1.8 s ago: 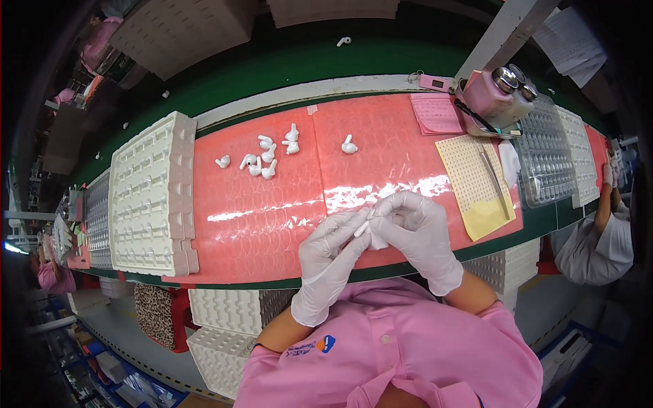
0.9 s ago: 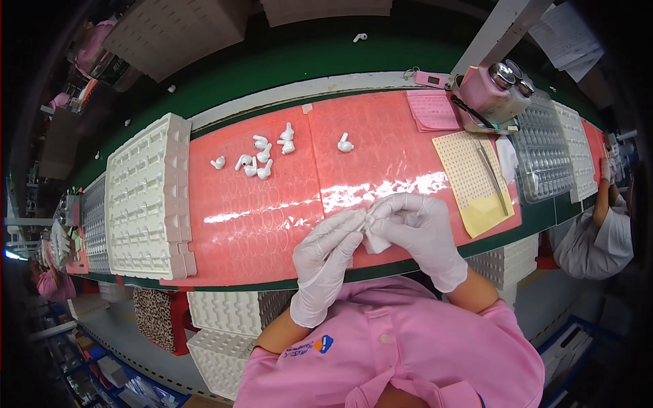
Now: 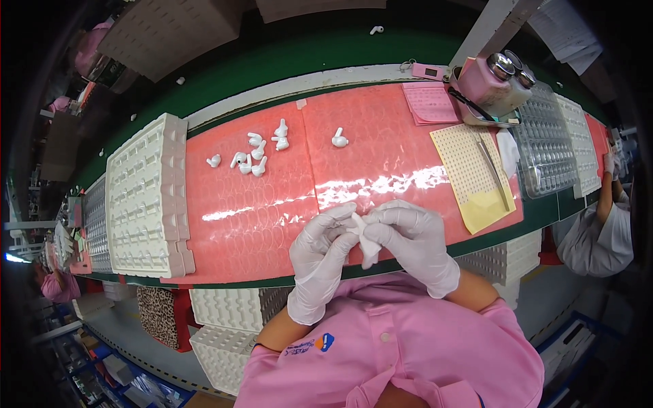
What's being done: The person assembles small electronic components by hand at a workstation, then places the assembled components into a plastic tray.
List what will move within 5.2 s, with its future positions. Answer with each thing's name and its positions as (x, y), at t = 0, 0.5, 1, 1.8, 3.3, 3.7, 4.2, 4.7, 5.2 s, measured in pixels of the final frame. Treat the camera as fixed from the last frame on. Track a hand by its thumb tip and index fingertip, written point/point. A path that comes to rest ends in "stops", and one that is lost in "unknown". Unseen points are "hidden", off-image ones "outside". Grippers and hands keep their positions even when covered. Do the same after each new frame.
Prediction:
white wiping cloth: (368, 246) (361, 230) (362, 229) (363, 233) (363, 230) (360, 236) (356, 236) (407, 207) (497, 62)
white earbud: (181, 80) (181, 80) (181, 80) (181, 80) (181, 80) (181, 80) (197, 120) (228, 182) (277, 261)
left hand: (356, 234)/(349, 204) (347, 225)/(360, 219) (344, 224)/(357, 214) (343, 221)/(351, 209) (154, 84)/(150, 79) (217, 66)/(218, 65) (251, 59)/(252, 57) (231, 189)/(230, 181) (320, 228)/(314, 210)
right hand: (374, 223)/(365, 215) (366, 230)/(358, 213) (370, 228)/(364, 210) (374, 227)/(373, 217) (371, 223)/(368, 220) (365, 232)/(363, 223) (362, 236)/(359, 226) (416, 201)/(415, 193) (501, 56)/(502, 56)

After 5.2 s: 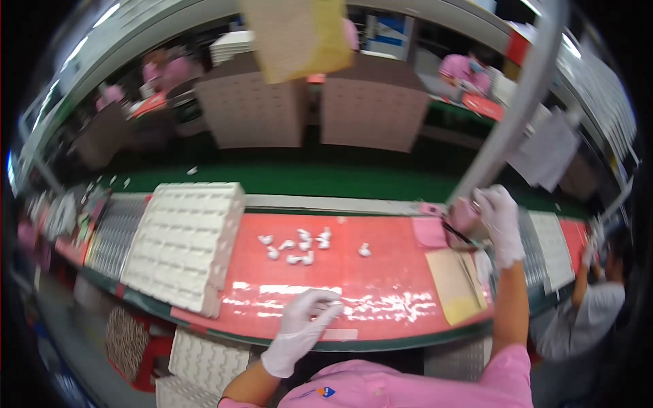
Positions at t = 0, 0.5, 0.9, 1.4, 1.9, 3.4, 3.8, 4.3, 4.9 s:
white wiping cloth: (477, 198) (484, 199) (350, 308) (361, 307) (366, 305) (370, 299) (372, 303) (370, 315) (365, 312)
white earbud: (338, 304) (310, 304) (319, 307) (335, 310) (346, 312) (358, 290) (375, 288) (382, 284) (385, 280)
left hand: (339, 309)/(336, 296) (342, 306)/(344, 294) (348, 309)/(352, 296) (357, 314)/(359, 297) (355, 317)/(356, 298) (354, 314)/(350, 287) (357, 317)/(354, 294) (358, 314)/(359, 299) (359, 316)/(358, 299)
right hand: (481, 193)/(482, 192) (487, 192)/(485, 189) (355, 315)/(350, 311) (366, 313)/(362, 305) (370, 311)/(365, 304) (373, 312)/(369, 297) (375, 309)/(370, 298) (372, 325)/(370, 314) (370, 316)/(369, 311)

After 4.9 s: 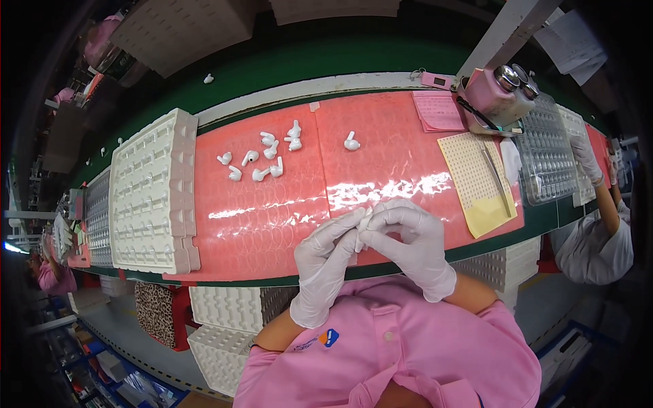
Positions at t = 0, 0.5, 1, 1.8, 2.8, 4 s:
white wiping cloth: (364, 228) (366, 231) (370, 234) (364, 230) (374, 234) (384, 226)
right hand: (372, 233)/(370, 227) (371, 226)/(373, 225) (374, 222)/(374, 216) (374, 223)/(372, 214) (379, 230)/(378, 224) (385, 223)/(385, 221)

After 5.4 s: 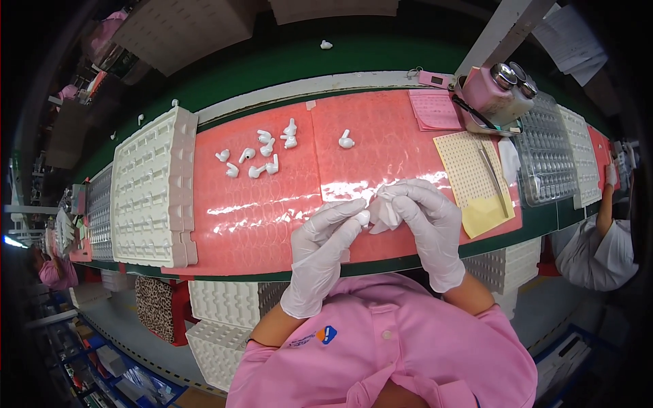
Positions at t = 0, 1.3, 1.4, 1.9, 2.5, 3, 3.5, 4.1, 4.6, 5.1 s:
white wiping cloth: (384, 213) (372, 226) (361, 222) (359, 231) (362, 232) (398, 215) (393, 214) (375, 221) (373, 237) (377, 239)
white earbud: (363, 217) (363, 222) (357, 219) (366, 207) (354, 203) (104, 214) hidden hidden hidden hidden
left hand: (358, 224)/(359, 200) (353, 217)/(369, 211) (354, 216)/(369, 209) (352, 212)/(361, 202) (353, 216)/(361, 204) (114, 200)/(111, 195) (116, 195)/(111, 189) (207, 88)/(203, 82) (264, 72)/(263, 74) (327, 114)/(321, 116)
right hand: (394, 206)/(385, 195) (375, 227)/(369, 211) (372, 228)/(366, 213) (371, 233)/(371, 224) (380, 220)/(381, 213) (413, 192)/(408, 188) (405, 193)/(401, 190) (389, 213)/(389, 204) (381, 235)/(380, 227) (383, 235)/(381, 225)

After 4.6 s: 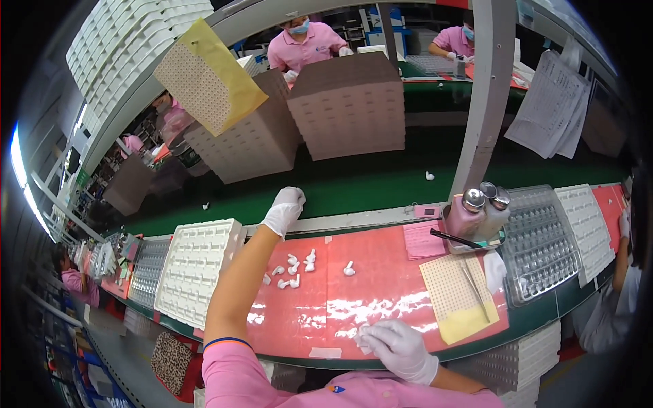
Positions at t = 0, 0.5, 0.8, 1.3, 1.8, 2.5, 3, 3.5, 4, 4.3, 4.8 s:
white wiping cloth: (364, 338) (367, 340) (369, 342) (375, 339) (473, 287) (456, 285) (457, 283) (460, 284) (464, 280) (513, 215) (483, 219)
white earbud: (249, 213) (249, 213) (249, 213) (249, 213) (249, 213) (249, 213) (249, 213) (335, 256) (366, 336) (361, 333) (350, 313)
left hand: (306, 197)/(305, 198) (346, 241)/(343, 242) (319, 256)/(313, 247) (164, 298)/(155, 299) (167, 299)/(159, 300) (248, 249)/(246, 238) (303, 254)/(304, 248) (334, 263)/(334, 257) (357, 351)/(364, 341) (361, 349)/(368, 333) (354, 329)/(362, 313)
right hand: (371, 337)/(370, 331) (373, 338)/(372, 329) (377, 331)/(375, 325) (384, 327)/(380, 323) (488, 278)/(487, 265) (481, 290)/(476, 285) (475, 315)/(470, 323) (484, 288)/(484, 277) (469, 268)/(470, 261) (507, 198)/(508, 195) (477, 218)/(478, 210)

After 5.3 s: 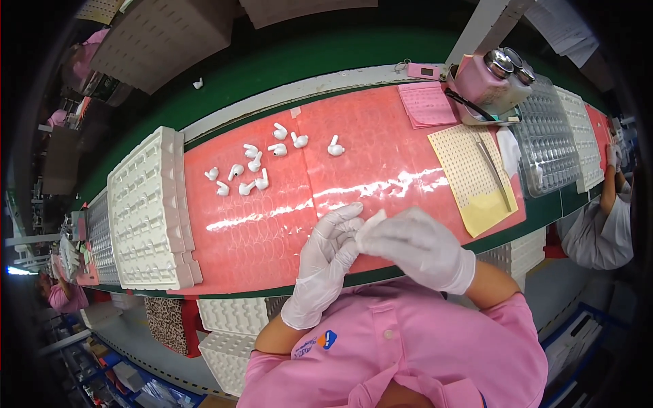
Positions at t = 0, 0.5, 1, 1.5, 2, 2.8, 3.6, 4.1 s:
white wiping cloth: (369, 232) (371, 226) (374, 226) (371, 240) (371, 244) (453, 166) (356, 221) (372, 210)
white earbud: (364, 229) (360, 235) (363, 224) (367, 222) (365, 223) (348, 225) (360, 234) (358, 227)
left hand: (362, 240)/(358, 207) (355, 239)/(357, 209) (358, 234)/(358, 210) (359, 235)/(360, 212) (357, 238)/(355, 211) (349, 237)/(344, 210) stops
right hand: (381, 252)/(366, 241) (382, 241)/(373, 229) (378, 242)/(370, 231) (375, 241)/(374, 230) (377, 230)/(377, 227) (455, 159)/(458, 153) (374, 230)/(363, 222) (383, 219)/(376, 205)

